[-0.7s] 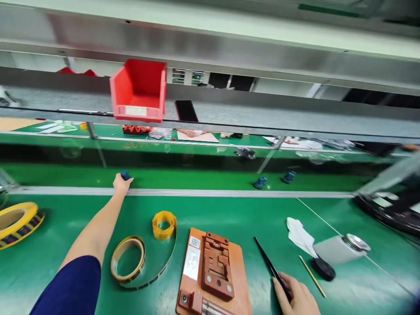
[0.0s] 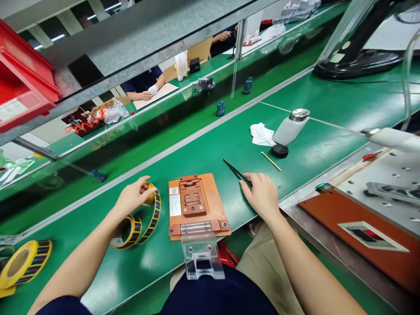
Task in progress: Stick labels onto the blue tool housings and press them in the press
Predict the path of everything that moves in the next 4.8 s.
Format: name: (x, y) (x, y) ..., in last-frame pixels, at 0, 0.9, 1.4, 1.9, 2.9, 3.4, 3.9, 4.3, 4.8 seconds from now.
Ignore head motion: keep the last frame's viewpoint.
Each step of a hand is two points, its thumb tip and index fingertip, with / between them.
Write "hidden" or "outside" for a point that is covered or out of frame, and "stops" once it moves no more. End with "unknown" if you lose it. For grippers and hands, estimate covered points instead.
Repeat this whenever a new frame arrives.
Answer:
blue tool housing: (220, 108) (220, 108) (218, 113) (214, 113) (191, 191) stops
black tweezers: (237, 172) (244, 168) (244, 171) (244, 173) (240, 178) (240, 178) (241, 173) (242, 172) (234, 151)
yellow label strip roll: (141, 220) (147, 188) (147, 188) (147, 188) (147, 188) (147, 188) (147, 188) (141, 212) (143, 211)
clear hinged jig cover: (202, 256) (202, 256) (202, 256) (202, 256) (202, 256) (199, 259) (190, 207) (192, 210) (192, 210)
left hand: (152, 188)/(149, 179) (176, 151)/(171, 150) (224, 110)/(220, 102) (218, 104)/(213, 104) (170, 193)/(171, 182) (182, 295)/(195, 268) (162, 203)/(176, 197) (160, 183)/(161, 178) (144, 176)/(142, 171)
right hand: (242, 180)/(243, 176) (250, 178)/(250, 175) (254, 182)/(250, 177) (254, 182)/(248, 177) (190, 206)/(182, 177) (193, 202)/(186, 183) (247, 181)/(250, 172) (249, 182)/(251, 177) (239, 169)/(238, 166)

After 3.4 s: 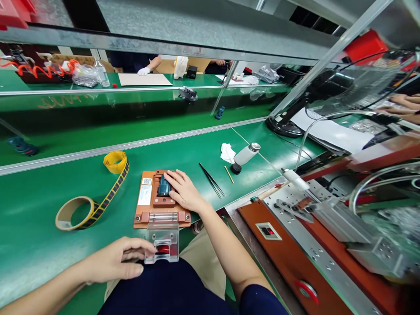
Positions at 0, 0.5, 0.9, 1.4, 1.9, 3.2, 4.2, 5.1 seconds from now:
black tweezers: (211, 180) (211, 177) (211, 177) (213, 158) (145, 144) (186, 163) (185, 164) (206, 171)
yellow label strip roll: (102, 197) (102, 197) (109, 192) (106, 192) (104, 202) (99, 201) stops
clear hinged jig cover: (162, 244) (167, 197) stops
left hand: (143, 274)/(157, 252) (143, 189)/(156, 186) (140, 169)/(140, 165) (122, 158)/(119, 151) (112, 171)/(109, 172) (142, 186)/(141, 178) (166, 223)/(169, 203) (168, 202)/(164, 176)
right hand: (167, 193)/(164, 175) (213, 184)/(216, 178) (213, 186)/(215, 182) (212, 174)/(211, 171) (135, 153)/(140, 151) (175, 172)/(178, 172) (174, 174)/(177, 173) (206, 180)/(206, 176)

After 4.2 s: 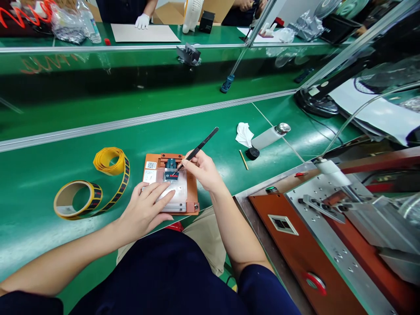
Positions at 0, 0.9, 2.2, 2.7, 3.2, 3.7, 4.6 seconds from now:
blue tool housing: (171, 171) (171, 171) (169, 172) (168, 170) (187, 168) (176, 170) (180, 163)
black tweezers: (197, 150) (219, 156) (220, 169) stops
clear hinged jig cover: (173, 190) (172, 188) (169, 232) (167, 236) stops
left hand: (171, 212)/(175, 192) (174, 192)/(169, 163) (159, 225)/(174, 218) (160, 173)/(162, 158) (188, 157)/(190, 145) (181, 149)/(180, 152) (182, 148)/(183, 141)
right hand: (182, 160)/(185, 159) (217, 166)/(217, 160) (177, 176)/(168, 173) (166, 183)/(175, 169) (187, 173)/(190, 173) (189, 160)/(172, 175) (176, 179)/(185, 159)

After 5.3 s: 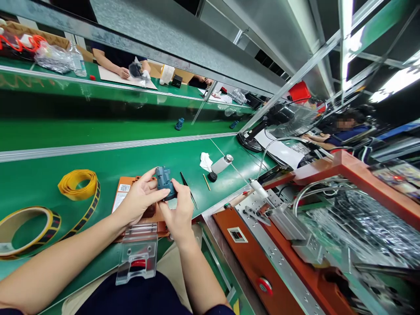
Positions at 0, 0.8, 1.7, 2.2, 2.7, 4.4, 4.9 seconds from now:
blue tool housing: (165, 183) (169, 183) (185, 196) (198, 225) (210, 252) hidden hidden
left hand: (170, 190)/(164, 169) (166, 180)/(164, 170) (190, 197)/(187, 190) unknown
right hand: (163, 197)/(171, 180) (161, 198)/(173, 186) (234, 231)/(233, 221) outside outside outside outside

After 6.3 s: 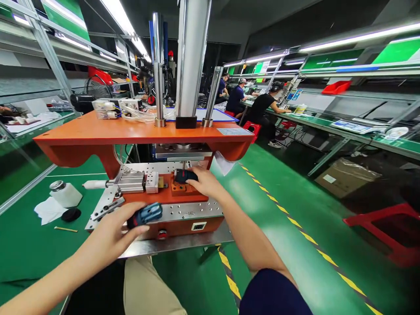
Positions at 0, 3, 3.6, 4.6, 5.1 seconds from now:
black tweezers: (23, 282) (41, 271) (36, 275) (15, 292) (15, 292)
right hand: (188, 181)/(186, 173) (31, 287)/(48, 269) (32, 284)/(43, 274) outside outside

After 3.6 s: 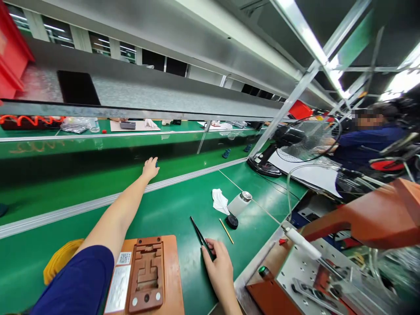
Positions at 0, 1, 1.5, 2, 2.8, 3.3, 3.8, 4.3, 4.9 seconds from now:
blue tool housing: hidden (151, 246) (148, 262) stops
black tweezers: (202, 238) (201, 243) (201, 243) (203, 241) (210, 220) (131, 236) (147, 230) (177, 226) (176, 227)
yellow label strip roll: (62, 261) (62, 261) (62, 261) (62, 261) outside outside outside outside (45, 314)
clear hinged jig cover: outside outside outside (149, 291) (149, 296) stops
left hand: (161, 164)/(158, 159) (138, 231)/(140, 217) outside (131, 294)/(140, 285) (89, 254)/(87, 240) (68, 290)/(62, 290) (87, 262)/(83, 260) (102, 254)/(92, 239) outside
right hand: (203, 246)/(204, 242) (146, 271)/(144, 227) (146, 281)/(145, 241) (203, 254)/(206, 243) (211, 241)/(209, 234) (106, 258)/(113, 244) (119, 253)/(125, 246) (160, 245)/(162, 242) (159, 247)/(162, 244)

